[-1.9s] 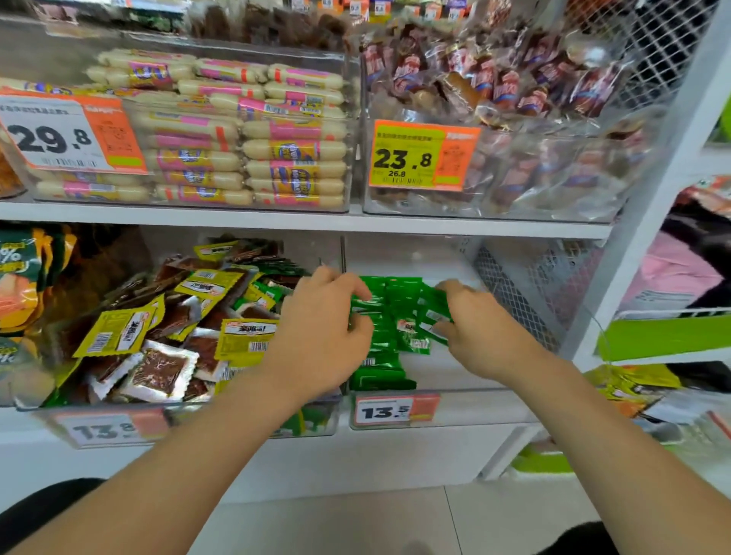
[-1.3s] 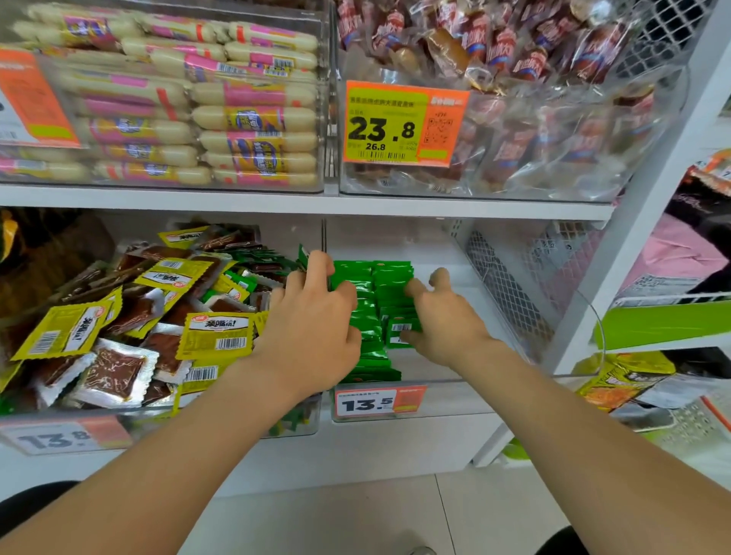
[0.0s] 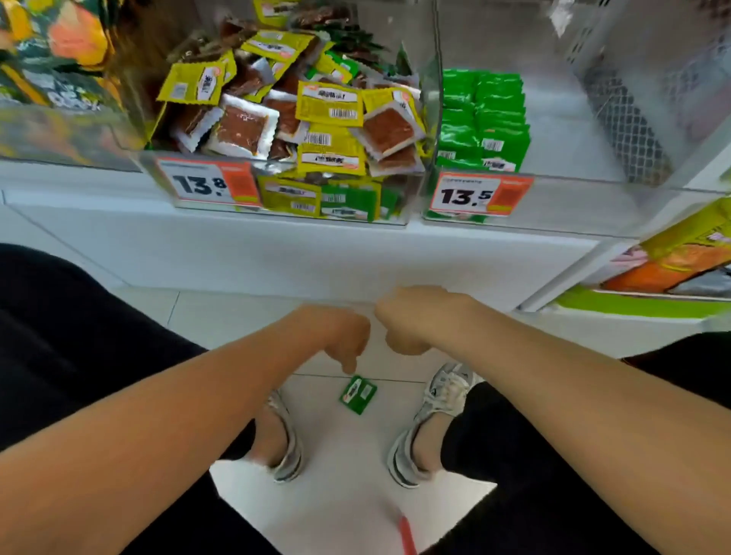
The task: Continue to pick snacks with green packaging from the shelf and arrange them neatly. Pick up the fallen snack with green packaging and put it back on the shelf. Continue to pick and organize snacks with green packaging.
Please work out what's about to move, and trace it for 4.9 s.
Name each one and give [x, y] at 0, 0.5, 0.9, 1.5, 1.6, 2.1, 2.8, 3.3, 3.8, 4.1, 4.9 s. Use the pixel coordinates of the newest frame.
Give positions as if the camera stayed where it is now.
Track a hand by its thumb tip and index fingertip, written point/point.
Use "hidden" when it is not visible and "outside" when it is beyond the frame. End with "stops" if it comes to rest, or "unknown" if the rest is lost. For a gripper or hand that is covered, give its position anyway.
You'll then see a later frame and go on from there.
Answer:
single green snack packet: [359, 394] [367, 399] [375, 366] [394, 239] [436, 184] [513, 165] [505, 161] hidden hidden hidden hidden
bunch of green snack packets: hidden hidden hidden hidden hidden hidden hidden hidden [333, 44] [317, 21] [300, 18]
left hand: [357, 369]/[357, 347] [357, 398]/[368, 376] [373, 368]/[373, 363] [394, 254]/[394, 237] [404, 173]/[401, 157] [461, 102]/[471, 85] [440, 62]/[447, 65] [312, 34]/[300, 4] [324, 52]/[334, 14] [309, 30]/[315, 4] [283, 9]/outside
right hand: [403, 328]/[406, 333] [409, 339]/[407, 340] [407, 332]/[403, 336] [413, 259]/[422, 264] [444, 198]/[444, 207] [523, 176]/[525, 156] [515, 109]/[502, 114] [374, 54]/[370, 29] [352, 64]/[336, 46] [340, 50]/[331, 19] [337, 88]/outside

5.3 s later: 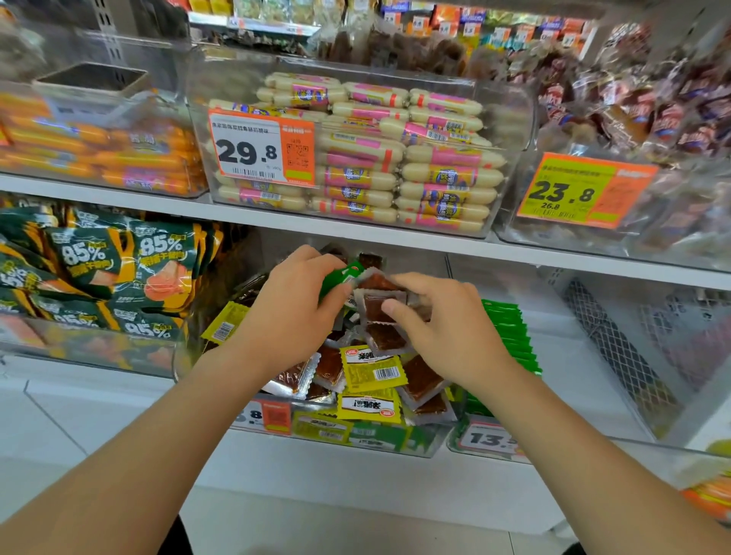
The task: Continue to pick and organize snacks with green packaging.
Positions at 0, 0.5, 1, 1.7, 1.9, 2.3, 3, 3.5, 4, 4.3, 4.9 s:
bunch of green snack packets: [343, 278] [346, 297] [336, 296] [358, 298] [395, 284] [410, 291] [382, 311] [370, 308] [388, 279] [399, 290] [547, 347]
left hand: [348, 281]/[347, 273] [331, 285]/[350, 289] [330, 292]/[330, 272] [335, 316]/[355, 285] [321, 292]/[344, 276] [340, 298]/[348, 302] [338, 340]/[347, 336] [319, 301]/[322, 280] [348, 279]/[371, 267] [399, 291]/[417, 265] [467, 333]/[489, 331]
right hand: [386, 298]/[379, 272] [387, 314]/[366, 288] [394, 284]/[397, 270] [356, 330]/[358, 266] [387, 300]/[401, 268] [396, 304]/[415, 285] [374, 321]/[376, 293] [367, 326]/[368, 281] [383, 288]/[385, 261] [380, 320]/[380, 262] [555, 370]/[553, 334]

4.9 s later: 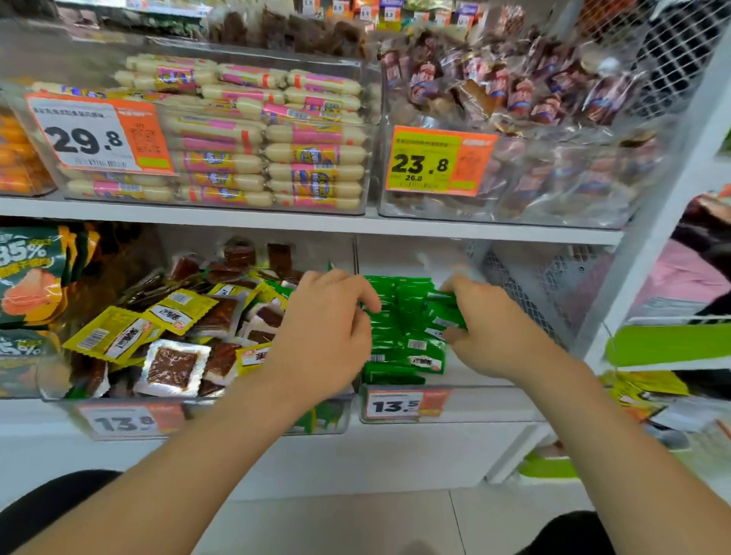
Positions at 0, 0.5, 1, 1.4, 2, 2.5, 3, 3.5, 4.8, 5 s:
bunch of green snack packets: [441, 314] [427, 354] [430, 356] hidden hidden hidden hidden hidden hidden hidden
bunch of green snack packets: hidden hidden hidden hidden hidden hidden [284, 278] [317, 299] [263, 284] [284, 286]
left hand: [354, 308]/[376, 303] [375, 334]/[372, 329] [376, 330]/[379, 313] [343, 356]/[335, 308] [257, 303]/[267, 268] [280, 310]/[277, 288] [255, 300]/[260, 288] [281, 305]/[285, 278] [260, 274]/[277, 265] [274, 280]/[292, 263]
right hand: [448, 333]/[445, 300] [435, 376]/[427, 334] [430, 377]/[435, 336] [385, 287]/[368, 277] [315, 281]/[319, 284] [324, 291]/[313, 271] [315, 293]/[290, 263] [342, 309]/[311, 294] [283, 319]/[279, 295] [292, 294]/[301, 255]

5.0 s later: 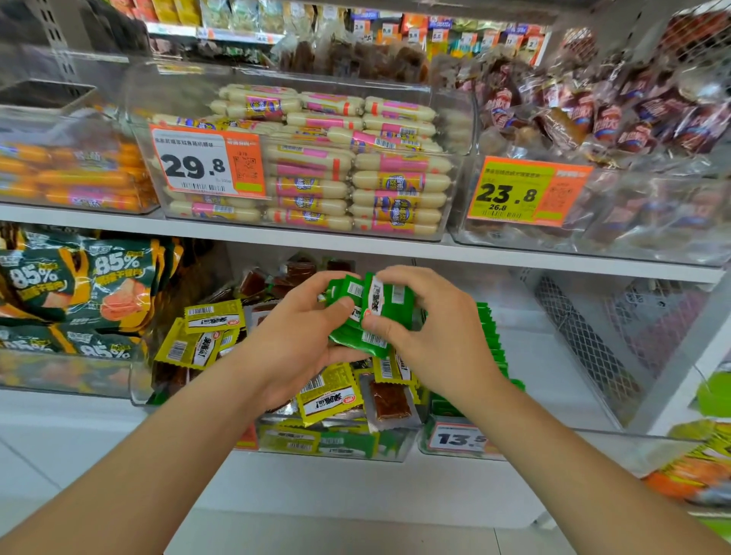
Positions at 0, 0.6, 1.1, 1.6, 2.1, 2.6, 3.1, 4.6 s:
bunch of green snack packets: [369, 312] [384, 320] [393, 298] [446, 336] [525, 402] [522, 407] [515, 414] hidden
left hand: [348, 302]/[366, 286] [383, 341]/[396, 279] [396, 339]/[393, 278] [447, 374]/[423, 315] [457, 358]/[460, 330] [443, 361]/[462, 353] [368, 329]/[393, 335] [325, 351]/[327, 326]
right hand: [366, 318]/[376, 279] [419, 283]/[394, 286] [400, 298]/[392, 274] [439, 332]/[424, 301] [529, 414]/[509, 386] [518, 428]/[521, 395] [482, 338]/[462, 342] [362, 322]/[360, 307]

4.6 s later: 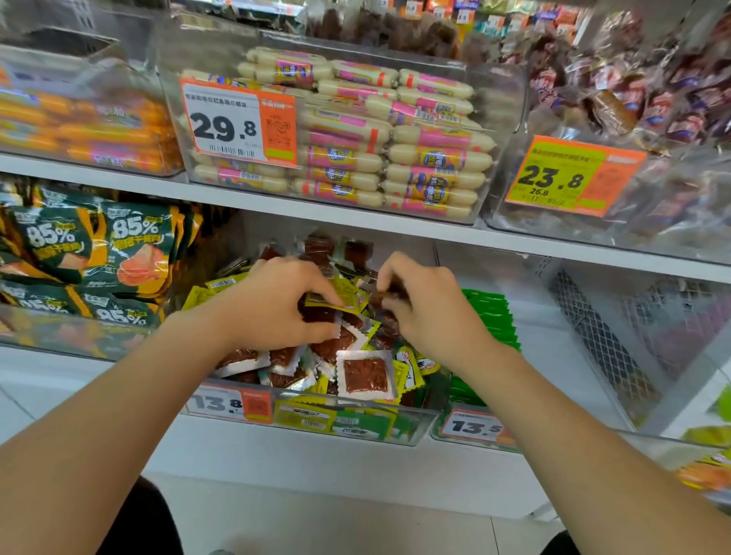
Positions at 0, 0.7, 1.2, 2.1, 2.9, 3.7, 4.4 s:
bunch of green snack packets: hidden hidden hidden [273, 282] [274, 281] [272, 268] [318, 270]
left hand: [346, 330]/[348, 305] [320, 297]/[322, 275] [325, 384]/[314, 278] [275, 282]/[278, 262] [274, 287]/[286, 255] [264, 260]/[273, 243] [283, 248]/[293, 262]
right hand: [383, 304]/[383, 288] [323, 367]/[321, 302] [316, 365]/[304, 301] [344, 306]/[351, 262] [357, 294]/[336, 259] [312, 328]/[326, 279] [340, 295]/[343, 259]

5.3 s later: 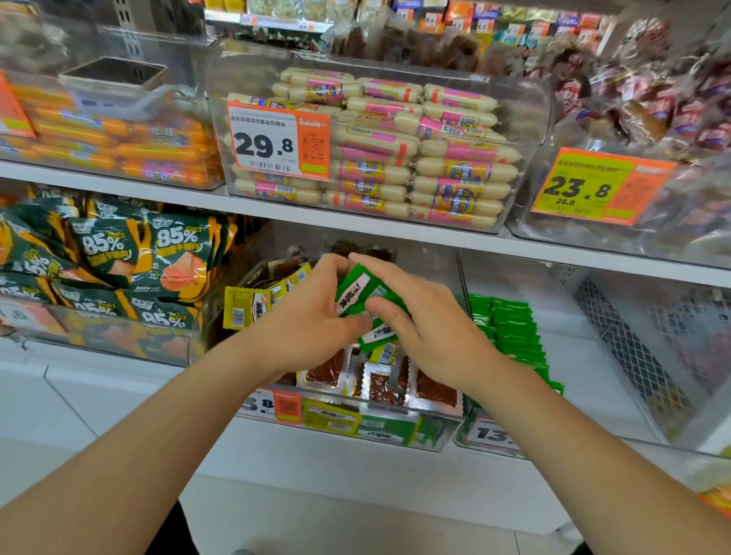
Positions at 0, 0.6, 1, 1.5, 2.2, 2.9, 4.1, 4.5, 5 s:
bunch of green snack packets: [369, 306] [408, 294] [449, 293] [495, 315] [571, 338] [543, 320] [552, 324] stops
brown snack packet with clear edges: hidden hidden hidden hidden hidden hidden [433, 378] [421, 364] [404, 297]
left hand: [373, 318]/[367, 278] [388, 248]/[388, 268] [420, 263]/[452, 268] [486, 266]/[492, 285] [521, 344]/[516, 346] [509, 345]/[492, 353] [399, 354]/[380, 324] [391, 389]/[376, 360] [392, 384]/[362, 362]
right hand: [370, 300]/[352, 250] [398, 309]/[413, 268] [458, 301]/[464, 251] [498, 336]/[493, 278] [594, 355]/[578, 325] [556, 338]/[571, 311] [427, 380]/[411, 339] [413, 399]/[384, 319] [392, 312]/[391, 290]

